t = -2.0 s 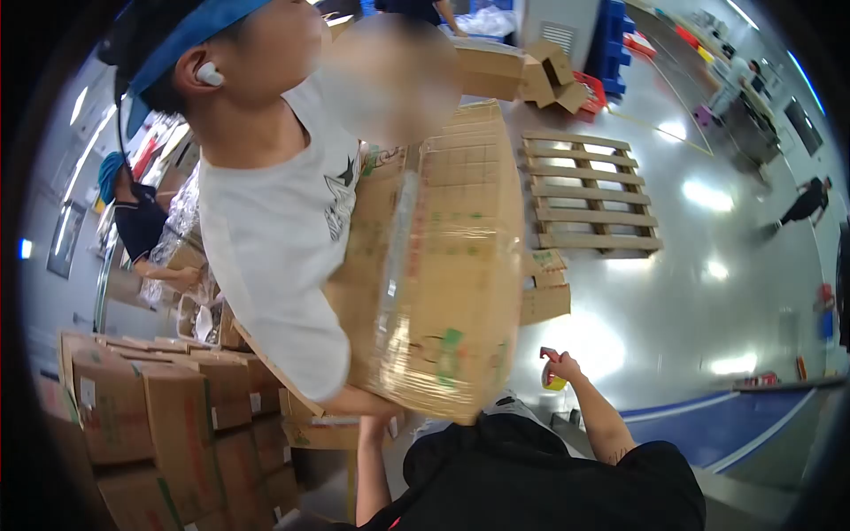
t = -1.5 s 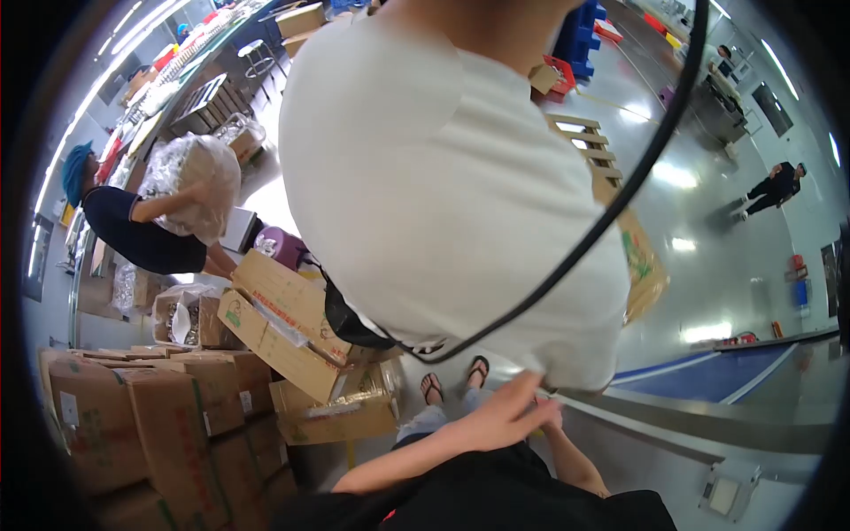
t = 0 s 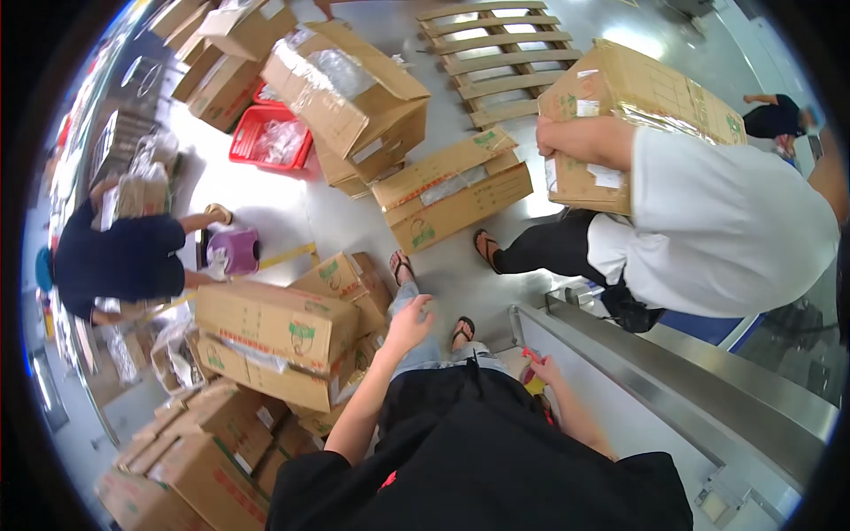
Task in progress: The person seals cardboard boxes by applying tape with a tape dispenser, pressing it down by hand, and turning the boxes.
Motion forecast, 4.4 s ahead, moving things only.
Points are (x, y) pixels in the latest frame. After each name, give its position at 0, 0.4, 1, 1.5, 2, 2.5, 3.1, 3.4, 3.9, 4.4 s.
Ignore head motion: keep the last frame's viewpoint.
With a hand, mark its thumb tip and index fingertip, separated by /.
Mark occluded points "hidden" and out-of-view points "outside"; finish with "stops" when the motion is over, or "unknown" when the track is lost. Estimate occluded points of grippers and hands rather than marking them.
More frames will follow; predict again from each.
red tape dispenser with yellowish tape roll: (533, 368) (517, 322) (527, 247) (478, 179) (448, 183) (444, 196) (436, 168) (438, 174) (427, 152) (428, 167)
left hand: (432, 313)/(429, 298) (383, 205)/(384, 200) (382, 64)/(368, 48) (347, 73)/(336, 58) (341, 69)/(342, 64) (334, 68)/(333, 64) (307, 44)/(301, 33) (316, 54)/(305, 49) (333, 63)/(326, 47) (328, 43)/(332, 32)
right hand: (528, 363)/(541, 361) (515, 320)/(527, 318) (525, 242)/(533, 242) (477, 173)/(483, 179) (441, 174)/(460, 182) (440, 187)/(457, 191) (434, 165)/(454, 164) (437, 168)/(454, 167) (427, 148)/(442, 146) (427, 164)/(445, 160)

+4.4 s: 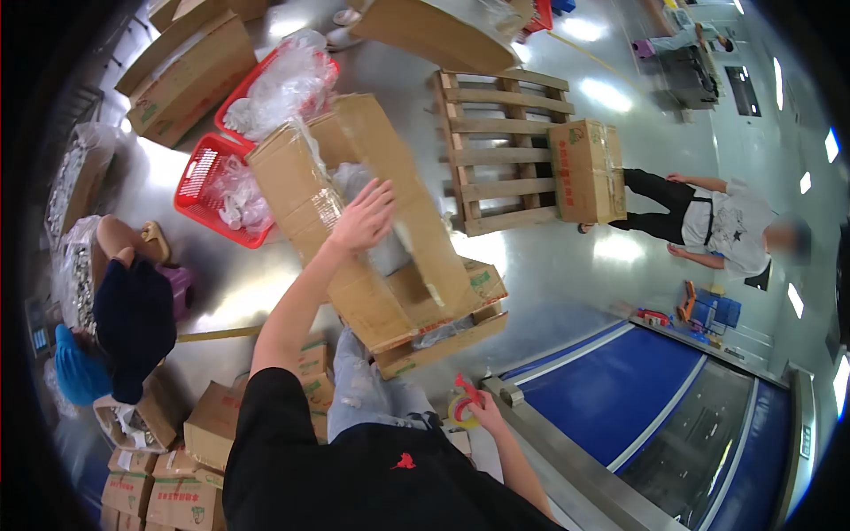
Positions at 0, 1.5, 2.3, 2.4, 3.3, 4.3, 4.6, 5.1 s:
red tape dispenser with yellowish tape roll: (464, 400) (463, 398) (470, 350) (473, 347) (503, 424) (626, 357) (592, 368) (712, 379)
left hand: (387, 219)/(396, 197) (405, 220)/(396, 202) (306, 474)/(307, 472) (338, 472)/(341, 470) (371, 371)/(361, 350) (361, 374)/(356, 356) (339, 420)/(334, 411) (364, 365)/(361, 361)
right hand: (467, 404)/(476, 389) (465, 403)/(474, 388) (469, 348)/(468, 331) (472, 346)/(471, 329) (503, 424)/(507, 421) (618, 366)/(631, 351) (589, 378)/(585, 370) (710, 385)/(718, 380)

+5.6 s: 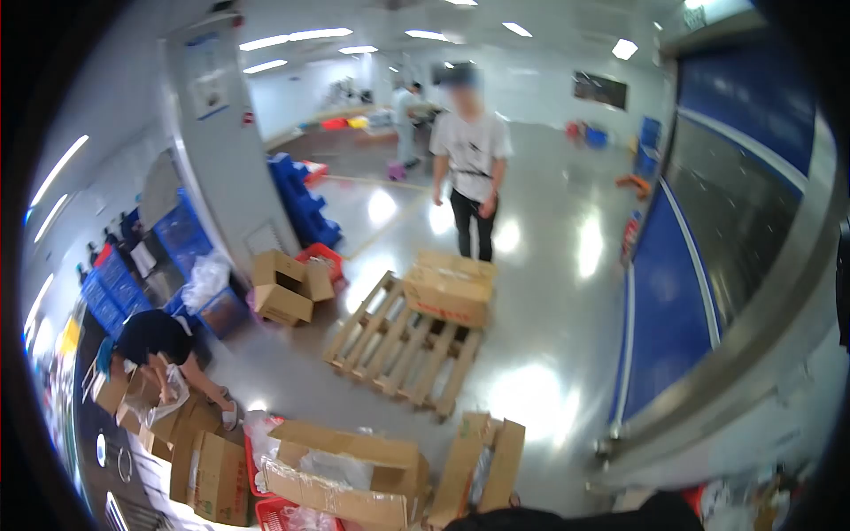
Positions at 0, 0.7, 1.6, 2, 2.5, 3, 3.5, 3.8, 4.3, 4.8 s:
red tape dispenser with yellowish tape roll: (545, 355) (569, 457) (459, 439) (373, 433) stops
left hand: (411, 520)/(416, 523) (410, 484)/(411, 483) (332, 478)/(314, 464) (332, 473)/(322, 450) (329, 467)/(327, 456) (346, 465)/(335, 455) (358, 454)/(349, 445) (334, 461)/(333, 457) (325, 465)/(316, 450) (339, 470)/(335, 464)
right hand: (580, 495)/(590, 484) (569, 460)/(581, 446) (461, 446)/(454, 429) (382, 445)/(366, 433) (388, 448)/(368, 436) (384, 444)/(369, 431) (384, 437)/(390, 426) (389, 444)/(376, 431) stops

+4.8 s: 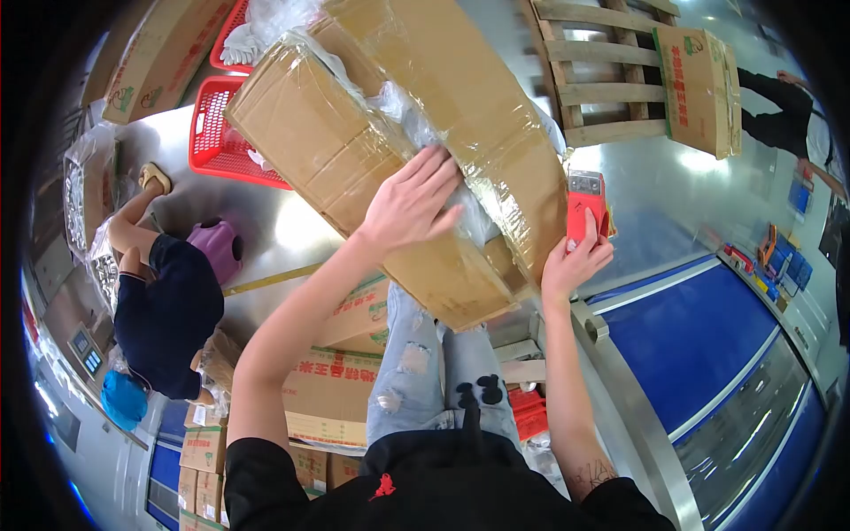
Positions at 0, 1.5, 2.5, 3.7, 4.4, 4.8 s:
red tape dispenser with yellowish tape roll: (587, 210) (580, 225) (287, 8) (293, 27) (294, 109) (477, 266)
cardboard box with plastic-wrapped contents: (409, 153) (399, 177) (368, 197) (372, 201) (377, 209) (385, 211)
left hand: (458, 207)/(457, 182) (422, 158)/(391, 109) (411, 162)/(368, 118) (415, 168)/(372, 123) (405, 168)/(368, 128) (401, 160)/(378, 122)
right hand: (571, 236)/(588, 211) (565, 252)/(581, 228) outside (270, 21)/(293, 19) (271, 111)/(274, 83) (510, 298)/(472, 243)

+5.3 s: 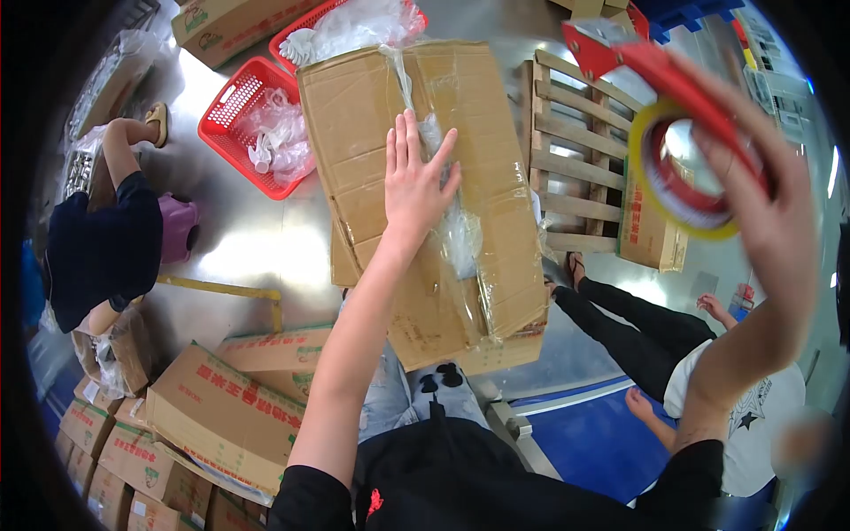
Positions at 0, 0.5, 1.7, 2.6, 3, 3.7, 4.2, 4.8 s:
red tape dispenser with yellowish tape roll: (675, 133) (549, 264) outside outside outside outside outside outside
cardboard box with plastic-wrapped contents: (425, 202) (419, 201) (420, 186) (417, 189) (413, 190) (419, 194) stops
left hand: (454, 163)/(456, 129) (430, 156)/(452, 128) (427, 158)/(447, 122) stops
right hand: (699, 177)/(680, 77) (555, 304)/(556, 242) (635, 347)/(625, 339) (634, 371)/(630, 366) (624, 321)/(618, 316) unknown

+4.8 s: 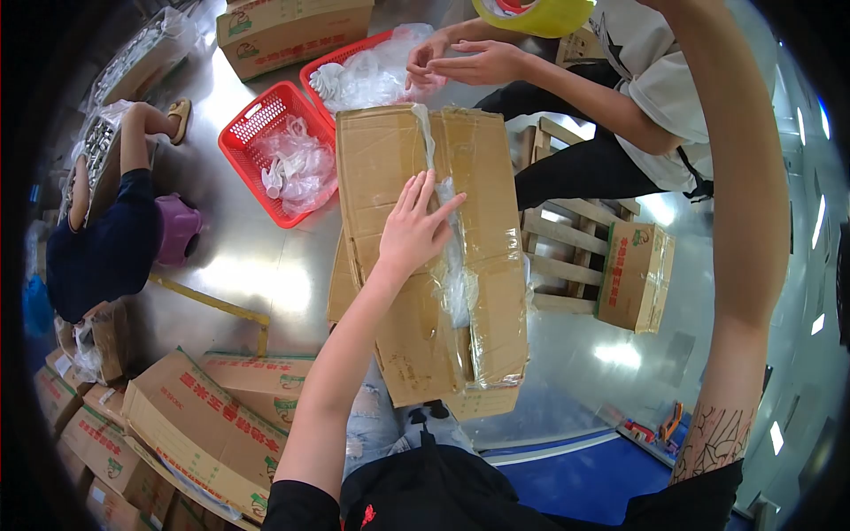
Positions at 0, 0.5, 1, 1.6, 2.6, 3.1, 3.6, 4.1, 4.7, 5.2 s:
red tape dispenser with yellowish tape roll: (531, 11) (563, 25) (578, 68) (555, 185) (505, 328) (508, 372) (509, 379) (502, 386) (496, 402) (491, 429)
cardboard box with plastic-wrapped contents: (434, 250) (435, 251) (435, 250) (434, 252) (436, 253) (446, 249) (453, 252) (458, 256) (467, 266) (463, 283)
left hand: (443, 221)/(465, 192) (443, 221)/(466, 193) (442, 221)/(466, 193) (444, 220)/(465, 193) (438, 218)/(463, 197) (439, 216)/(466, 200) (439, 214)/(467, 200) (447, 220)/(458, 210) (480, 244)/(495, 213) (492, 346)/(508, 321)
right hand: outside outside (572, 27)/(568, 11) (562, 178)/(542, 135) (509, 365)/(516, 316) (505, 404)/(516, 366) (505, 409)/(516, 372) (504, 412)/(512, 379) (493, 429)/(502, 396) (486, 452)/(494, 424)

